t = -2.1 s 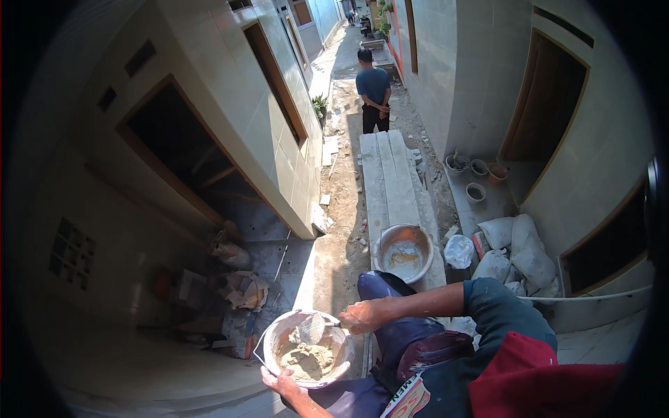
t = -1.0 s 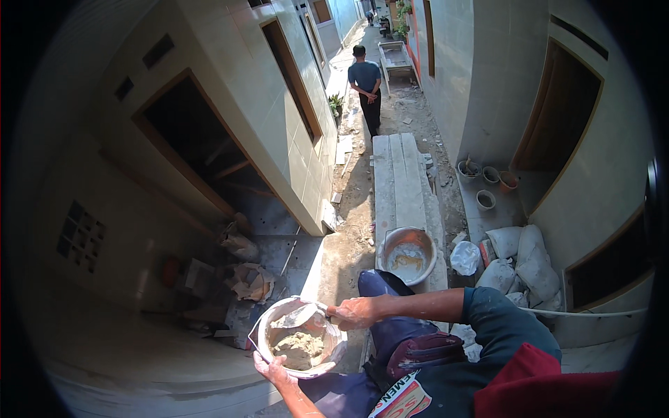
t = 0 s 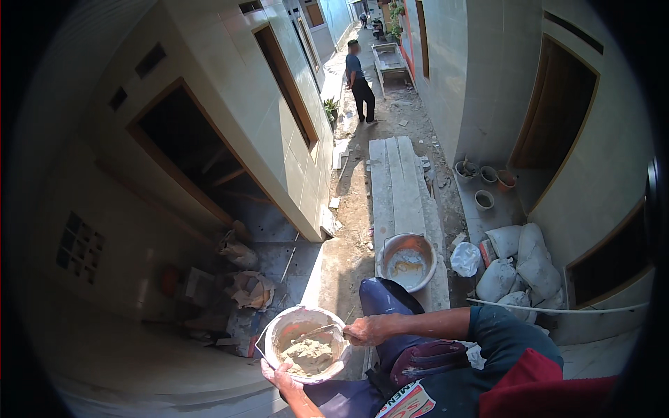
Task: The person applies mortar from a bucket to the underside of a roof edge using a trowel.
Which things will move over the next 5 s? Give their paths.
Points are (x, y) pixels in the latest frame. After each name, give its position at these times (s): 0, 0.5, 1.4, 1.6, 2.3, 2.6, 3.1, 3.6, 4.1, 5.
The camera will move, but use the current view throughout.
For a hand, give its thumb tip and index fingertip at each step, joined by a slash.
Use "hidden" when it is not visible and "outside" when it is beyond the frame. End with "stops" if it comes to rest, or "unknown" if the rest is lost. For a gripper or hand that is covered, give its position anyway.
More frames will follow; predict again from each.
orange plastic mortar bucket: (306, 345) (307, 343) (311, 343) (308, 339) (301, 337) (301, 338) (286, 327) (284, 334) (279, 337) (275, 351)
metal trowel: (318, 330) (321, 328) (324, 328) (320, 321) (314, 315) (313, 314) (298, 295) (300, 310) (293, 338) (286, 334)
left hand: (291, 366)/(273, 350) (289, 364)/(268, 346) (296, 357)/(278, 342) (293, 356)/(274, 342) (284, 352)/(265, 339) (284, 351)/(264, 339) (263, 329)/(252, 316) (262, 334)/(254, 331) (258, 338)/(245, 327) (255, 360)/(240, 350)
right hand: (349, 339)/(350, 335) (349, 340)/(351, 335) (354, 337)/(354, 334) (353, 332)/(351, 328) (347, 325)/(344, 321) (350, 324)/(344, 318) (345, 289)/(325, 281) (329, 292)/(315, 290) (314, 327)/(299, 331) (322, 317)/(303, 316)

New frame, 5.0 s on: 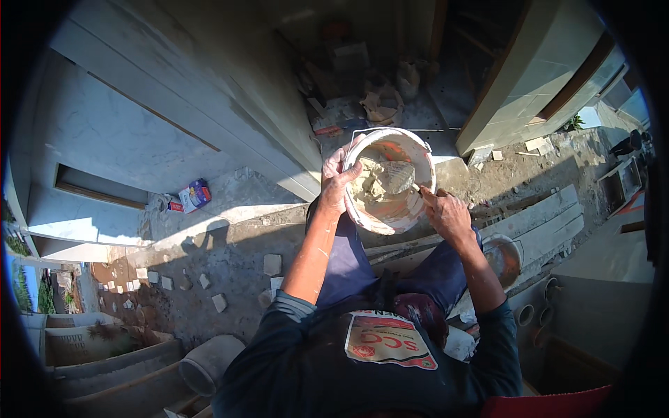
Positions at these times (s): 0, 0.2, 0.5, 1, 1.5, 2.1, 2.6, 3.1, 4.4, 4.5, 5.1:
orange plastic mortar bucket: (388, 180) (397, 191) (384, 195) (355, 180) (377, 188) (364, 178) (350, 189) (356, 187) (368, 185) (366, 186) (369, 195)
metal trowel: (398, 178) (406, 183) (380, 176) (368, 164) (378, 175) (380, 162) (365, 162) (371, 164) (377, 152) (377, 151) (384, 147)
left hand: (367, 164)/(364, 139) (381, 180)/(373, 153) (361, 180)/(353, 157) (331, 174)/(323, 149) (361, 177)/(352, 151) (334, 168)/(320, 145) (319, 182)/(301, 159) (327, 191)/(311, 158) (337, 193)/(322, 156) (335, 195)/(321, 157) (339, 204)/(326, 163)
right hand: (434, 210)/(426, 189) (434, 213)/(428, 192) (412, 195)/(408, 181) (407, 193)/(397, 185) (413, 199)/(405, 186) (418, 184)/(413, 168) (408, 177)/(403, 159) (416, 179)/(408, 162) (429, 168)/(420, 154) (429, 167)/(420, 154) (442, 168)/(435, 162)

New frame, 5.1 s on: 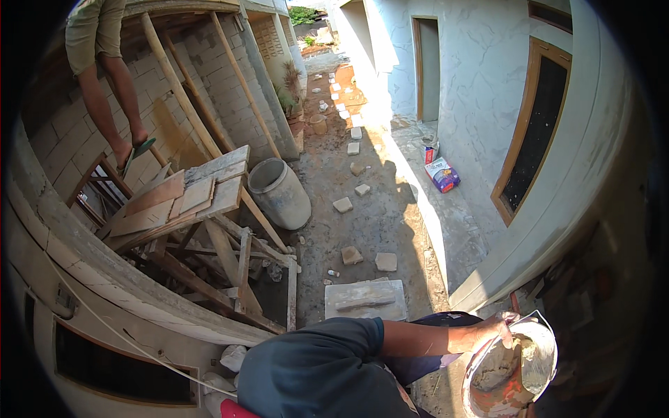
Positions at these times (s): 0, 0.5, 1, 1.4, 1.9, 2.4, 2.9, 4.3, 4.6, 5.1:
metal trowel: (533, 369) (537, 373) (537, 375) (539, 371) (538, 374) (527, 386) (524, 382) hidden hidden hidden
right hand: outside/(518, 411) outside/(534, 405) outside/(531, 411) outside/(531, 412) outside/(524, 417) outside/(520, 416) outside/(517, 415) unknown

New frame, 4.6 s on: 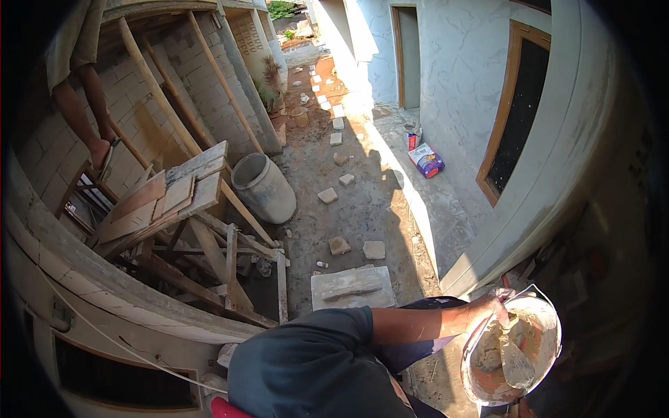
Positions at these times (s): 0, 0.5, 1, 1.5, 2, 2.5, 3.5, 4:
orange plastic mortar bucket: (510, 350) (508, 354) (508, 355) (510, 348) (513, 342) (514, 343) (519, 336) (516, 343)
metal trowel: hidden hidden hidden hidden (524, 365) (528, 365) (503, 365) (513, 339)
left hand: (504, 324)/(529, 304) (503, 328)/(530, 308) (506, 327)/(531, 306) (503, 320)/(527, 298) (503, 307)/(520, 295) (507, 311)/(530, 292) (514, 308)/(536, 288) (513, 321)/(534, 304)

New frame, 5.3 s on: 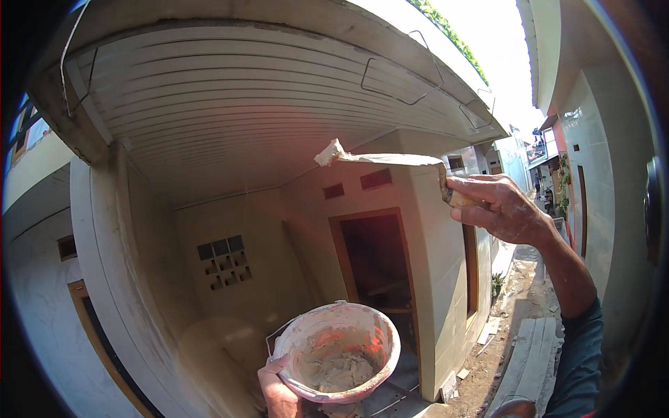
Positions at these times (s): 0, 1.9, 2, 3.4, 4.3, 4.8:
orange plastic mortar bucket: (337, 353) (346, 332) (342, 333) (346, 338) (362, 351) (363, 387)
metal trowel: (395, 161) (343, 36) (340, 34) (451, 1) (380, 365) (368, 393)
left hand: (280, 362)/(283, 346) (266, 318)/(283, 302) (267, 317)/(284, 301) (272, 330)/(287, 315) (332, 352)/(313, 334) (351, 377)/(329, 365)
right hand: (458, 216)/(448, 180) (409, 57)/(391, 28) (414, 34)/(398, 14) (490, 30)/(479, 24) (429, 331)/(409, 326) (399, 373)/(384, 372)

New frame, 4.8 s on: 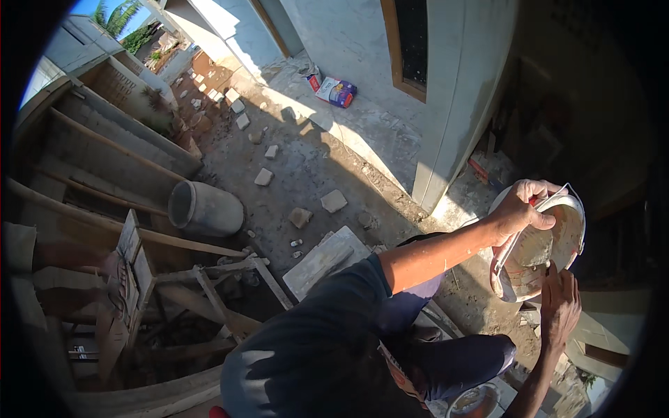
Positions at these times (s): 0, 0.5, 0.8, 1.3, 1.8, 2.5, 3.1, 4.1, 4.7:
orange plastic mortar bucket: (538, 243) (501, 231) (491, 225) (488, 226) (491, 233) (503, 239) (496, 241) (602, 248) hidden
metal trowel: (534, 248) (507, 222) (505, 218) (511, 228) (516, 240) (547, 263) (544, 266) hidden hidden
left hand: (549, 228)/(561, 199) (504, 202)/(503, 168) (492, 192)/(489, 160) (481, 198)/(485, 168) (484, 200)/(489, 170) (505, 207)/(508, 177) (496, 204)/(500, 174) (587, 160)/(605, 153) unknown
right hand: (550, 283)/(555, 265) (528, 258)/(531, 245) (530, 254)/(532, 240) (542, 279)/(536, 254) (534, 293)/(537, 271) (553, 308)/(561, 294) (547, 311)/(558, 296) unknown

